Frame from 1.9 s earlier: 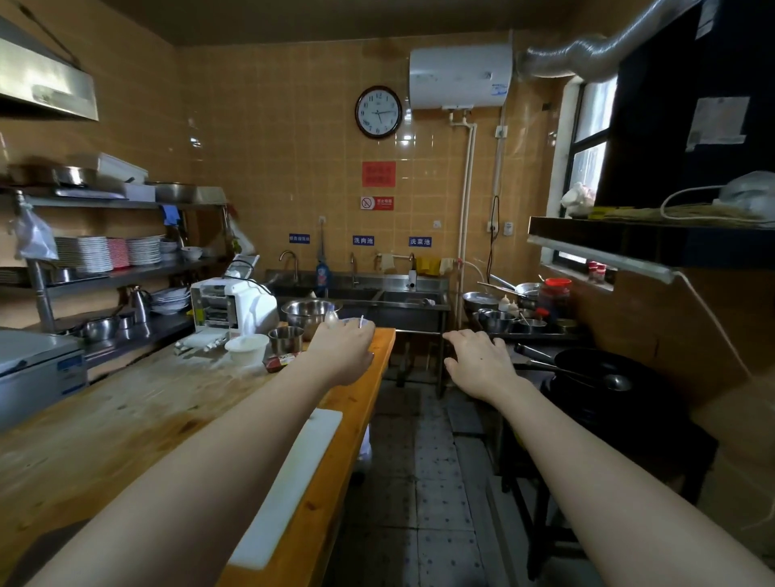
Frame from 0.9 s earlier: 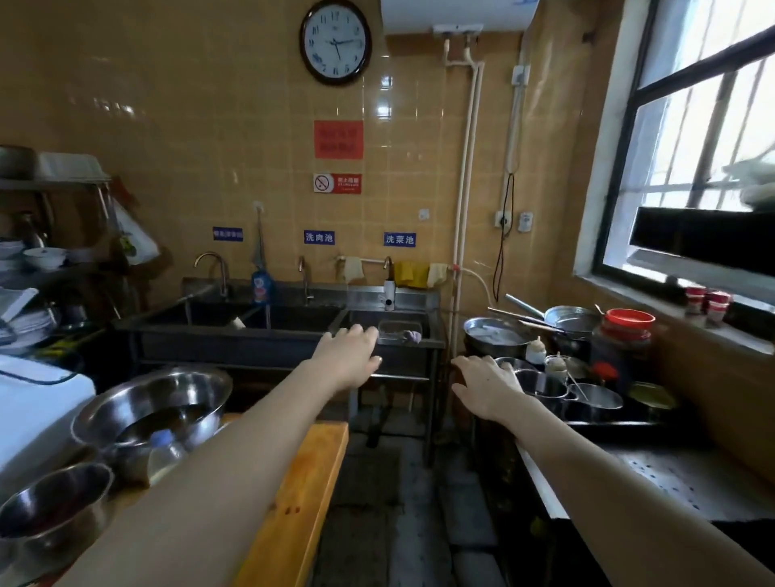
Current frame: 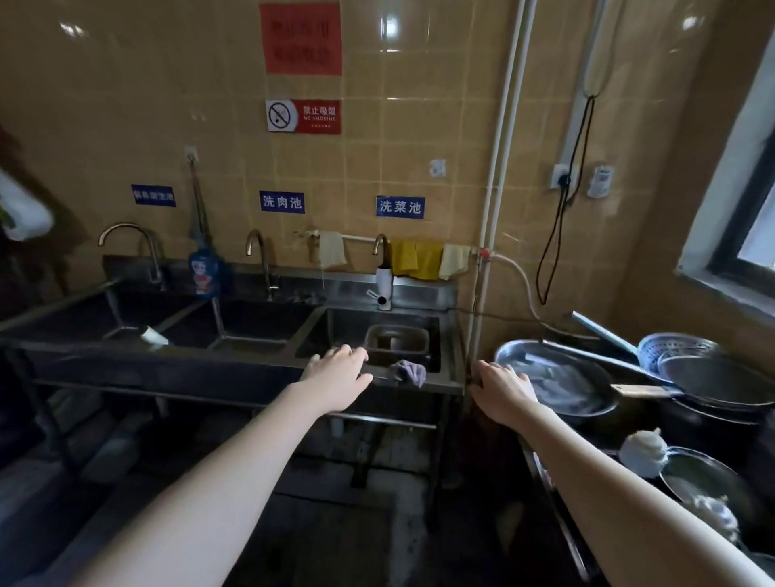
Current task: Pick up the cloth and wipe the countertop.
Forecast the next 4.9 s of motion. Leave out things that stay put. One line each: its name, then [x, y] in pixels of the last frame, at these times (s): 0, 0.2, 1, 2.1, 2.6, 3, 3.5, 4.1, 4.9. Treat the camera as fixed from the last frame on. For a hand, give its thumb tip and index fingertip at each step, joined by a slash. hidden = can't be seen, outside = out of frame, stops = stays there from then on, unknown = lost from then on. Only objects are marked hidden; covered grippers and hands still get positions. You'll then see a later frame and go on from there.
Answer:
gray-purple cloth: [409, 373] [409, 373] [399, 371] [562, 400] outside outside hidden hidden hidden
left hand: [369, 371]/[363, 356] [370, 350]/[364, 340] [365, 362]/[361, 359] [500, 375]/[493, 367] [721, 462]/[712, 445] outside outside unknown
right hand: [475, 383]/[476, 376] [455, 361]/[458, 355] [399, 379]/[401, 361] [570, 411]/[571, 384] outside outside unknown

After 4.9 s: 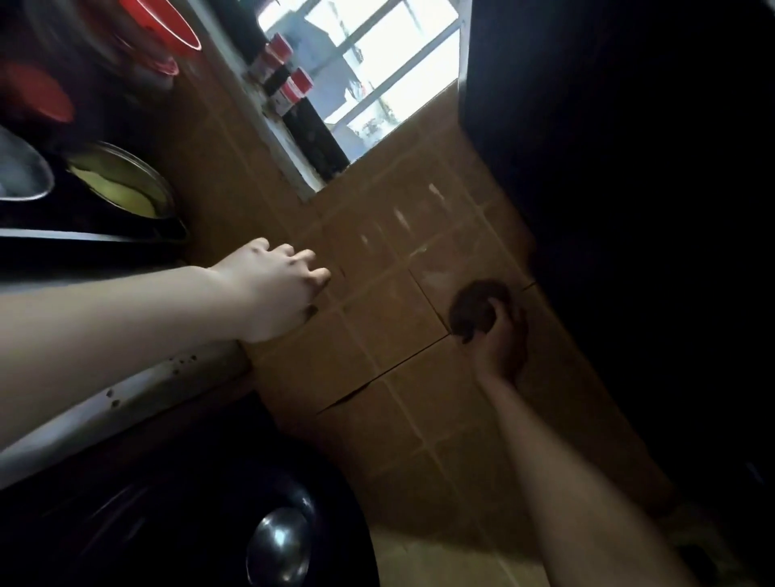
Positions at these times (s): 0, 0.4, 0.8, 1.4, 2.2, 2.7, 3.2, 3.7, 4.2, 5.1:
gray-purple cloth: [480, 309] [410, 335] [383, 373] [339, 401] [353, 316] [358, 339] [320, 401] [428, 314] [442, 396] [474, 426]
left hand: [326, 297]/[334, 264] [307, 315]/[318, 288] [285, 339]/[286, 314] [245, 347]/[239, 329] [215, 328]/[214, 311] [196, 343]/[199, 324] [209, 362]/[213, 345] [266, 355]/[262, 339] [308, 365]/[307, 342] [403, 441]/[405, 405]
right hand: [482, 329]/[491, 298] [418, 353]/[412, 332] [394, 379]/[385, 364] [342, 405]/[339, 400] [350, 326]/[354, 317] [363, 345]/[359, 338] [326, 404]/[320, 400] [435, 335]/[430, 313] [454, 414]/[444, 396] [482, 440]/[470, 420]

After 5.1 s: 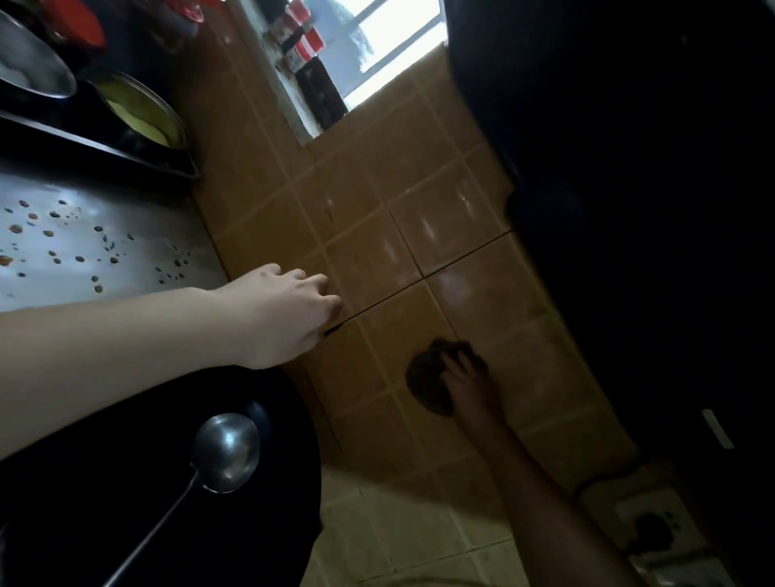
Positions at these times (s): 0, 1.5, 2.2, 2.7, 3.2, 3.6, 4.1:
gray-purple cloth: [441, 375] [517, 409] [441, 469] [487, 337] [389, 374] [448, 277] [364, 376]
left hand: [336, 322]/[347, 299] [387, 414]/[401, 386] [351, 405]/[358, 379] [319, 356]/[324, 335] [282, 340]/[296, 326] [277, 322]/[287, 309] [250, 320]/[266, 306]
right hand: [446, 389]/[439, 370] [525, 439]/[512, 407] [450, 492]/[432, 469] [485, 368]/[481, 336] [390, 401]/[381, 379] [434, 312]/[438, 279] [363, 395]/[358, 378]

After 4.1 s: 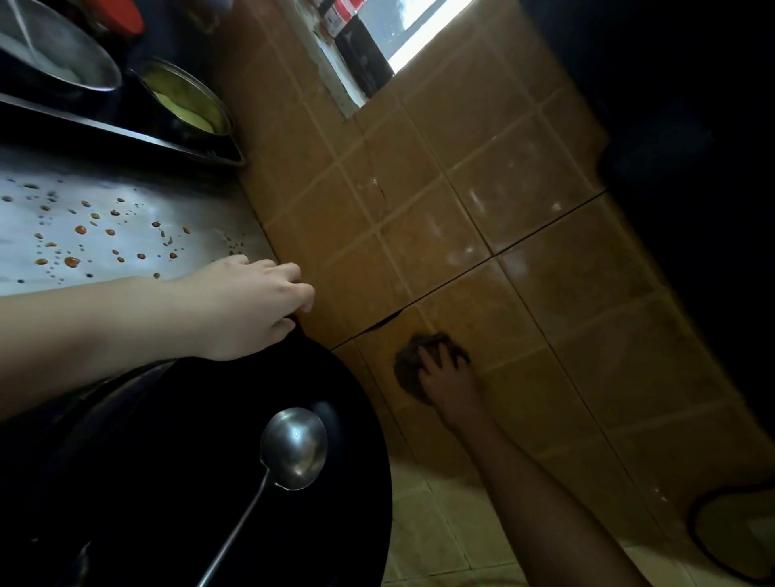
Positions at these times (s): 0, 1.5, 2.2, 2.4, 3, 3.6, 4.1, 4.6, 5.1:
gray-purple cloth: [426, 366] [514, 349] [530, 442] [524, 505] outside outside outside outside outside
left hand: [310, 315]/[325, 297] [320, 284]/[335, 267] [462, 389]/[470, 356] [472, 420]/[483, 386] outside outside outside outside outside
right hand: [427, 386]/[420, 368] [522, 372]/[512, 354] [549, 470]/[531, 453] [544, 542]/[523, 495] outside outside outside outside outside

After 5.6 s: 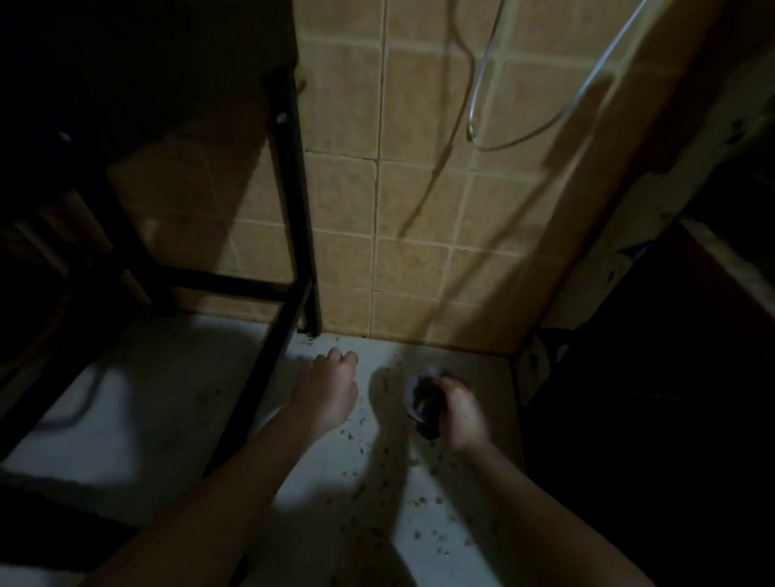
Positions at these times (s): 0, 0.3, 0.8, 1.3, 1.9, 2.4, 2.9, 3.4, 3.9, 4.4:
gray-purple cloth: [427, 402] [420, 399] [358, 372] [329, 361] [375, 360] [337, 350] [388, 360] [411, 366] [335, 350] [364, 359]
left hand: [353, 373]/[354, 359] [345, 389]/[347, 372] [320, 398]/[322, 380] [317, 399]/[315, 381] [324, 395]/[327, 383] [321, 402]/[322, 389] [333, 404]/[337, 392] [331, 399]/[336, 388] [320, 408]/[320, 393] [331, 412]/[331, 401]
right hand: [440, 403]/[432, 385] [427, 395]/[419, 389] [370, 374]/[358, 354] [336, 357]/[327, 348] [390, 358]/[387, 356] [343, 357]/[342, 345] [393, 364]/[393, 353] [407, 373]/[414, 364] [340, 359]/[337, 346] [370, 362]/[365, 354]

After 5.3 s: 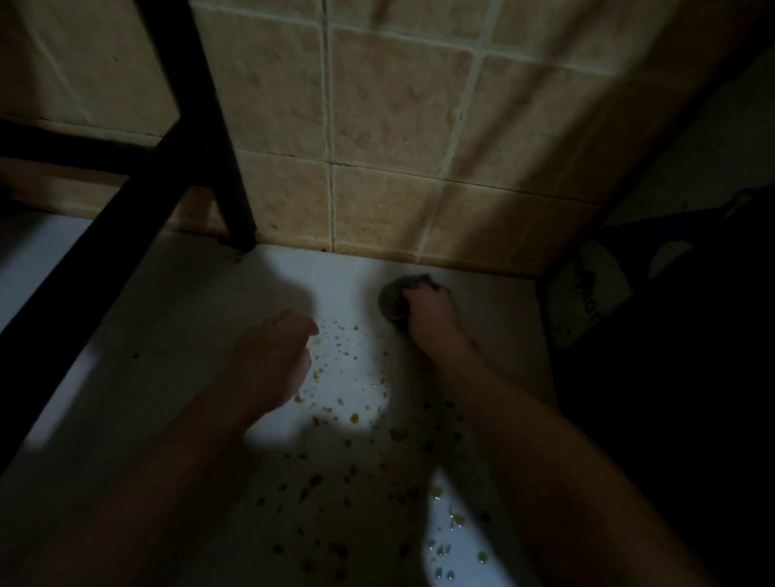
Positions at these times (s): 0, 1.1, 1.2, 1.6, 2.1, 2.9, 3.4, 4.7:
gray-purple cloth: [406, 301] [372, 328] [342, 329] [289, 361] [384, 357] [245, 339] [376, 343] [397, 395]
left hand: [306, 344]/[318, 321] [283, 387]/[293, 364] [265, 399]/[277, 375] [237, 418]/[244, 389] [217, 433]/[212, 388] [211, 427]/[217, 395] [209, 448]/[223, 419] [260, 483]/[270, 440]
right hand: [413, 309]/[406, 293] [377, 335]/[369, 320] [348, 343]/[340, 324] [294, 385]/[283, 352] [388, 367]/[380, 344] [250, 361]/[243, 326] [385, 347]/[372, 327] [410, 408]/[392, 387]

